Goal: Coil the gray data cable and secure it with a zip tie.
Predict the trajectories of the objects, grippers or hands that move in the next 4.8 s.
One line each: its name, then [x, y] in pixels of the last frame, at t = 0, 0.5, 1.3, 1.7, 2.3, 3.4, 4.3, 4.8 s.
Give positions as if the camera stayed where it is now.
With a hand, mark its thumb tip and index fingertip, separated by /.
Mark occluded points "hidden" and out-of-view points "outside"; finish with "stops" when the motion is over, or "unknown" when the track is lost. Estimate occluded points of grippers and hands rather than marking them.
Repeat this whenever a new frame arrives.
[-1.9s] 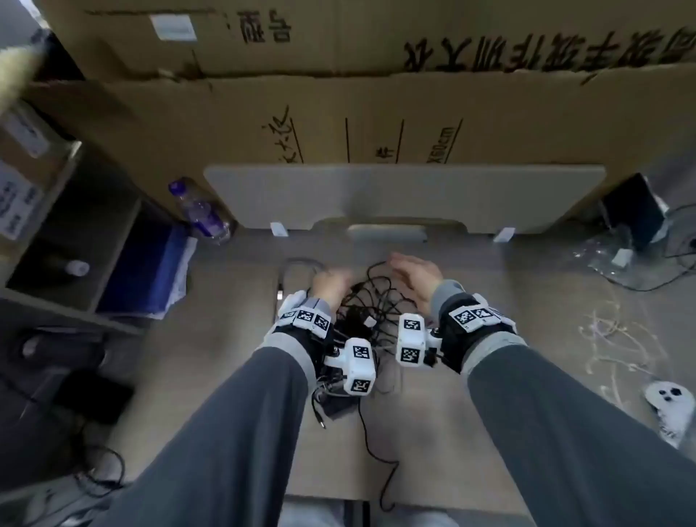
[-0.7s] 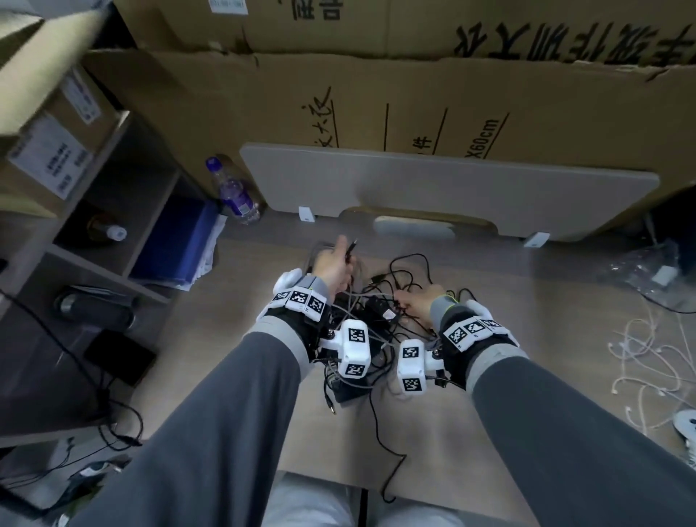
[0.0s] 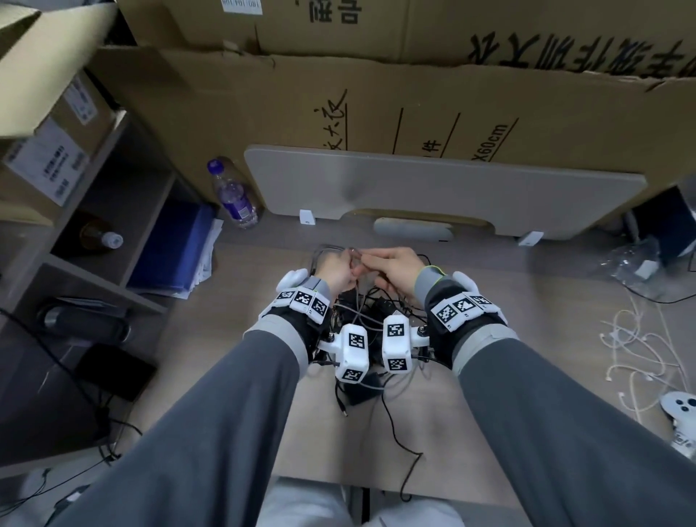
gray data cable: [355, 266] [373, 271] [374, 266] [369, 272] [368, 247] [353, 262] [362, 252] [357, 242]
left hand: [346, 252]/[360, 265] [382, 243]/[390, 254] [386, 249]/[400, 266] [375, 250]/[384, 274] [354, 224]/[363, 235] [344, 218]/[359, 226] [367, 234]/[364, 251] [362, 248]/[368, 257]
right hand: [366, 257]/[357, 254] [387, 274]/[387, 283] [405, 265]/[400, 274] [379, 255]/[376, 257] [387, 240]/[387, 255] [372, 292]/[371, 296] [394, 266]/[404, 287] [371, 239]/[364, 249]

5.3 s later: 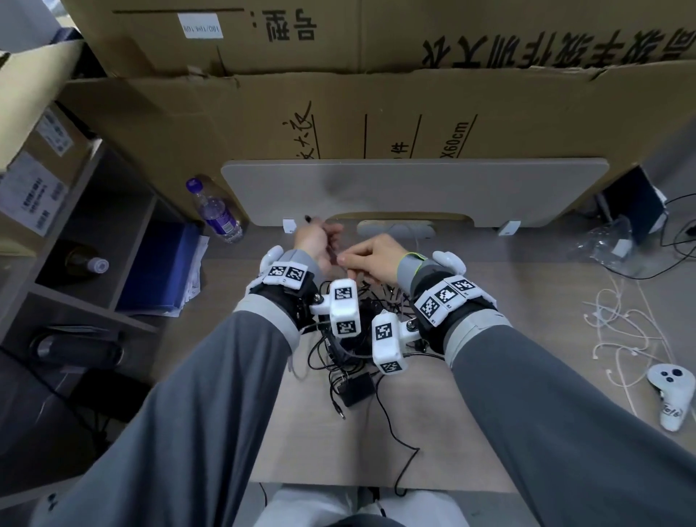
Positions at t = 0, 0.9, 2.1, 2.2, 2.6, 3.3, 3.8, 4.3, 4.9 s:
gray data cable: [332, 252] [346, 255] [324, 266] [331, 262] [337, 260] [347, 277] [348, 258] [348, 251] [336, 258]
left hand: [318, 224]/[338, 229] [340, 228]/[353, 250] [315, 233]/[339, 244] [319, 230]/[330, 237] [317, 231]/[336, 233] [362, 259]/[357, 271] [359, 240]/[359, 254] [334, 236]/[340, 249] [316, 220]/[325, 232]
right hand: [342, 258]/[340, 267] [354, 252]/[346, 264] [335, 276]/[338, 291] [337, 285]/[337, 298] [355, 285]/[381, 303] [368, 267]/[369, 251] [348, 267]/[344, 266] [392, 250]/[379, 241] [391, 264]/[401, 276]

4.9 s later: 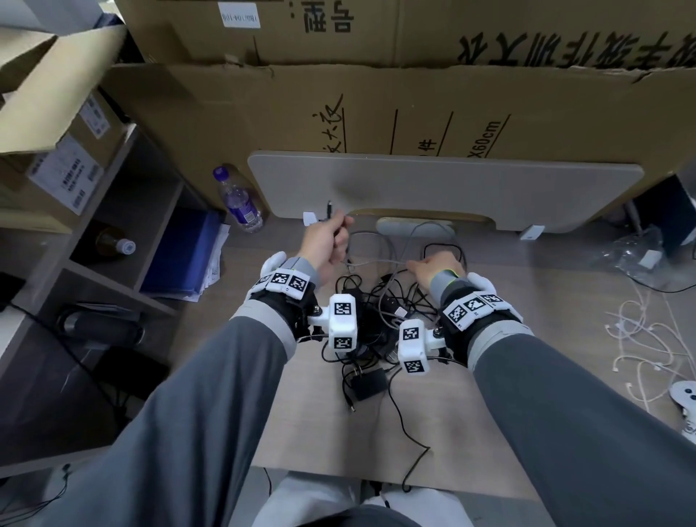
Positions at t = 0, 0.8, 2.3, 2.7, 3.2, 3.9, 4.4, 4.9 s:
left hand: [340, 213]/[349, 225] [343, 201]/[360, 206] [341, 214]/[360, 235] [371, 241]/[386, 278] [345, 211]/[361, 226] [346, 207]/[361, 242] [369, 221]/[388, 250] [343, 206]/[367, 232]
right hand: [411, 262]/[421, 274] [370, 271]/[376, 296] [365, 237]/[359, 253] [388, 263]/[407, 285] [364, 257]/[357, 270] [366, 243]/[357, 251] [394, 250]/[395, 272] [364, 240]/[354, 234]

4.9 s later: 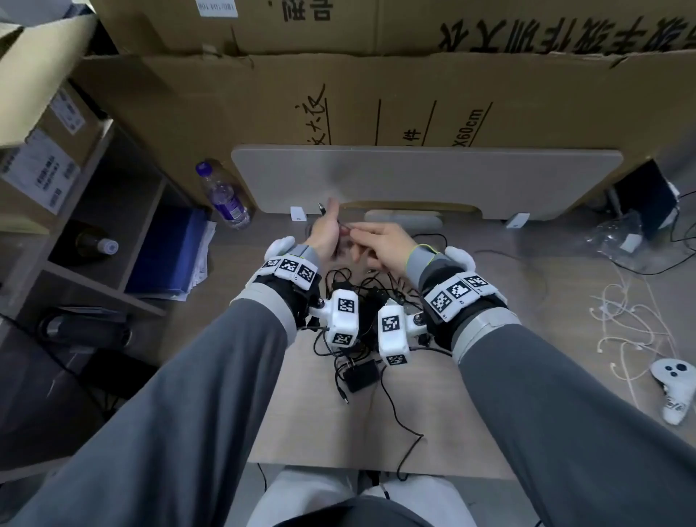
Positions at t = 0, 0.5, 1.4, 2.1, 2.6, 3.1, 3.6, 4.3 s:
gray data cable: [343, 237] [353, 254] [356, 253] [363, 262] [348, 236] [352, 242] [359, 256] [349, 260]
left hand: [330, 198]/[356, 224] [359, 229]/[371, 268] [356, 225]/[367, 266] [366, 234]/[374, 280] [343, 200]/[366, 222] [352, 212]/[362, 235] [368, 227]/[367, 252] [350, 224]/[350, 252]
right hand: [352, 231]/[343, 225] [386, 228]/[387, 253] [371, 221]/[369, 241] [368, 224]/[383, 248] [355, 265]/[357, 279] [365, 251]/[373, 253] [368, 264]/[363, 258] [357, 260]/[359, 255]

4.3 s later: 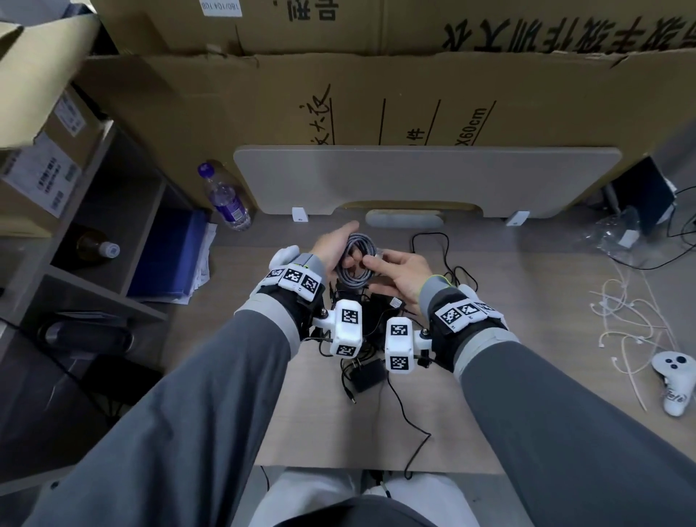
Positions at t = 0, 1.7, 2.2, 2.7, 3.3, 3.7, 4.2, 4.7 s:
gray data cable: [357, 260] [549, 283] [559, 291] [549, 297] [547, 304] [525, 289] [430, 273] [377, 281]
white zip tie: hidden hidden hidden [561, 332] [561, 331] [530, 298] [437, 282] [381, 258]
left hand: [357, 223]/[358, 252] [551, 303]/[556, 299] [567, 301]/[562, 301] [558, 310]/[552, 308] [566, 309]/[548, 314] [544, 283]/[530, 299] [431, 250]/[433, 280] [379, 254]/[386, 281]
right hand: [365, 259]/[366, 255] [562, 271]/[546, 284] unknown

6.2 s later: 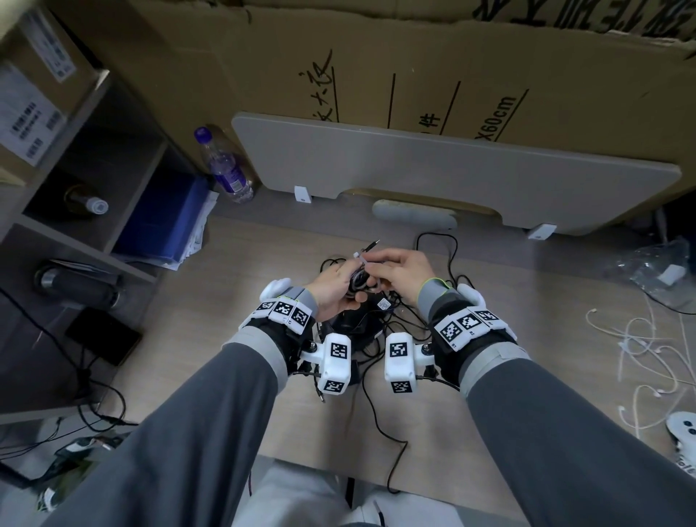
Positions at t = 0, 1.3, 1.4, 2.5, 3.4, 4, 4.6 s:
gray data cable: [359, 278] [372, 279] [373, 278] [379, 268] [387, 232] [375, 223] [389, 215]
white zip tie: [359, 259] [377, 247] [377, 246] [387, 260] [398, 243] [382, 233] [389, 224]
left hand: [364, 258]/[368, 278] [379, 262]/[381, 276] [383, 262]/[384, 274] [382, 246]/[389, 271] [391, 220]/[388, 241] [369, 214]/[372, 226] [382, 209]/[389, 220]
right hand: [367, 268]/[363, 260] [378, 253]/[377, 252] [378, 252]/[376, 250] [381, 236]/[382, 244] [405, 232]/[406, 244] [388, 231]/[399, 240] [399, 230]/[409, 241]

